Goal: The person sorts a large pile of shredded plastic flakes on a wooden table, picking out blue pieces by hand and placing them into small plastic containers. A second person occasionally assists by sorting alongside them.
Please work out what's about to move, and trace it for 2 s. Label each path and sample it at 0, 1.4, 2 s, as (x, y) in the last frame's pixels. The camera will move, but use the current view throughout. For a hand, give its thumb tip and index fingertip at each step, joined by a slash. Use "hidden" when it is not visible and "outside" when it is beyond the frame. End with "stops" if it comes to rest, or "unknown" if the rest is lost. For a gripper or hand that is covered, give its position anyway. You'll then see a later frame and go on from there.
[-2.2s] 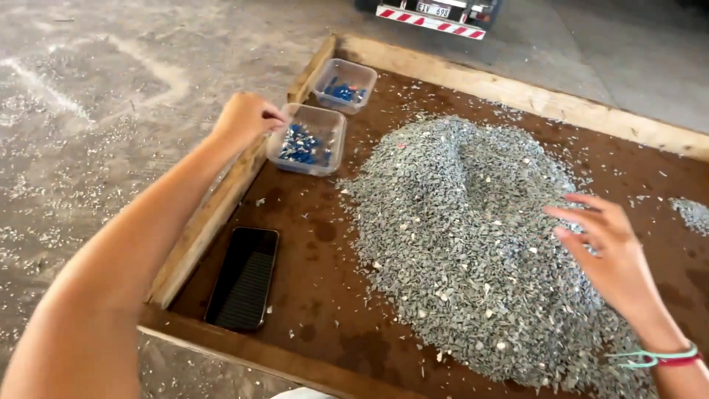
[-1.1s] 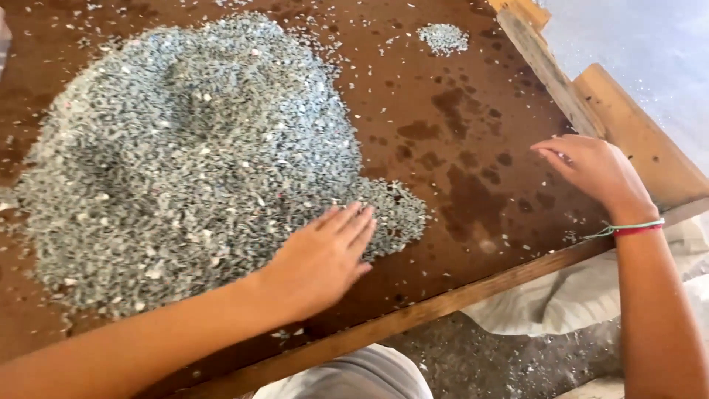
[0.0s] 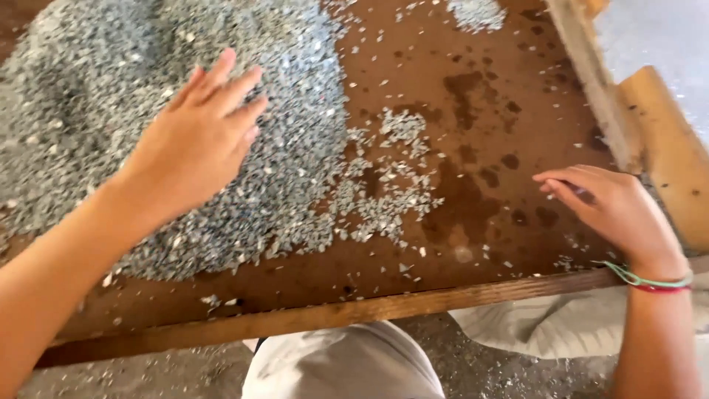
left hand: (256, 133)/(266, 99) (41, 125)/(87, 122) outside/(13, 175)
right hand: (551, 191)/(540, 178) (261, 232)/(253, 218) (250, 220)/(242, 210)

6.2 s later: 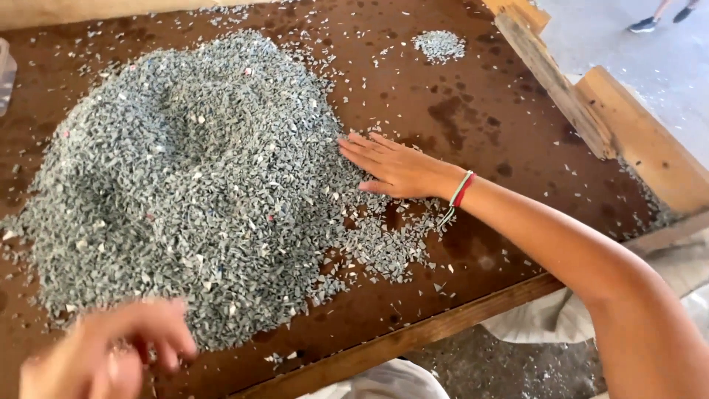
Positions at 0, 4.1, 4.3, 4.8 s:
small batch of grey plastic flakes: (390, 222) (392, 204) (390, 176) (399, 183)
left hand: (115, 313)/(175, 296) (33, 312)/(38, 285) (50, 223)/(87, 197) (85, 189)/(123, 173)
right hand: (363, 186)/(342, 141) (334, 175)/(325, 130) (360, 118)/(352, 90) (356, 131)/(351, 119)

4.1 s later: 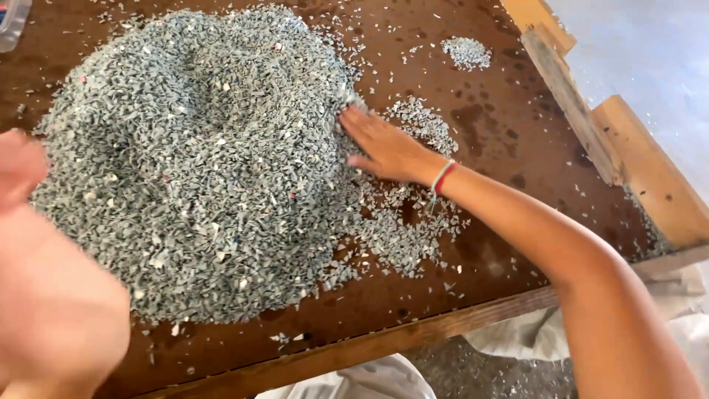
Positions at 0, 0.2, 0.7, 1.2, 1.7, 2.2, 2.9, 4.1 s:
small batch of grey plastic flakes: (401, 199) (400, 171) (405, 176) stops
left hand: (28, 253)/(37, 225) (56, 160)/(96, 141) (96, 131)/(134, 123) (135, 139)/(158, 136) (92, 123)/(119, 121) (182, 160)/(200, 154) (231, 175)/(242, 174) (204, 169)/(212, 168)
right hand: (344, 162)/(340, 116) (378, 110)/(371, 81) (369, 123)/(365, 111) (369, 117)/(363, 110) (372, 108)/(377, 110) (480, 85)/(475, 95) (513, 98)/(511, 121) (465, 135)/(460, 127)

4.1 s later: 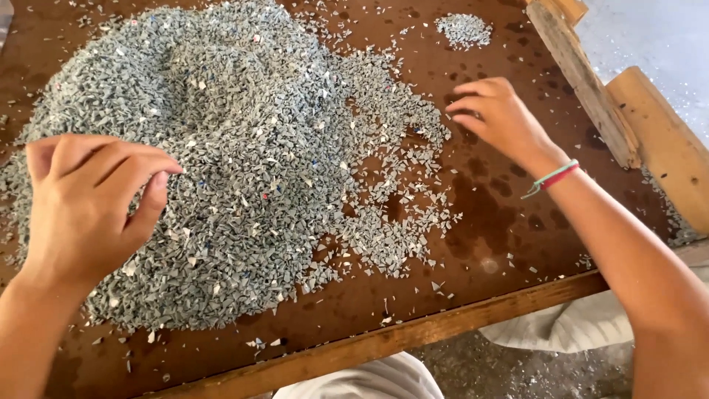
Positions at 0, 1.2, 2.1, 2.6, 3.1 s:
left hand: (159, 171)/(171, 169) (152, 172)/(169, 173) (219, 187)/(225, 182) (193, 178)/(207, 177) (215, 199)/(229, 194)
right hand: (455, 120)/(449, 111) (401, 118)/(405, 122) (310, 182)/(301, 180) (282, 199)/(272, 189) (289, 197)/(285, 193)

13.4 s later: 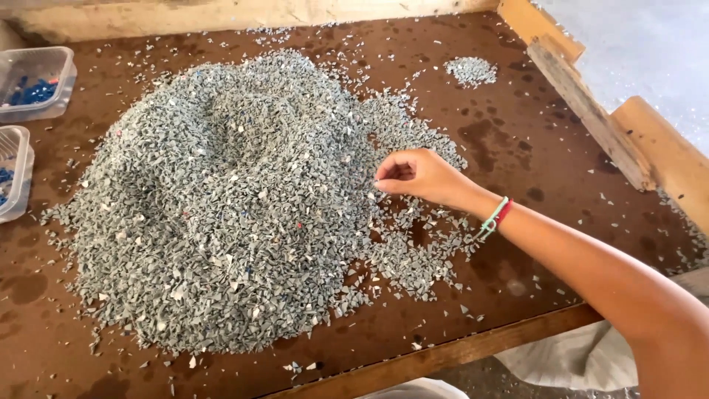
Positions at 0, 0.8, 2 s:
left hand: (425, 303)/(424, 320) (350, 212)/(349, 203) (380, 220)/(369, 190)
right hand: (380, 189)/(380, 184) (462, 138)/(461, 154) (445, 164)/(449, 175)

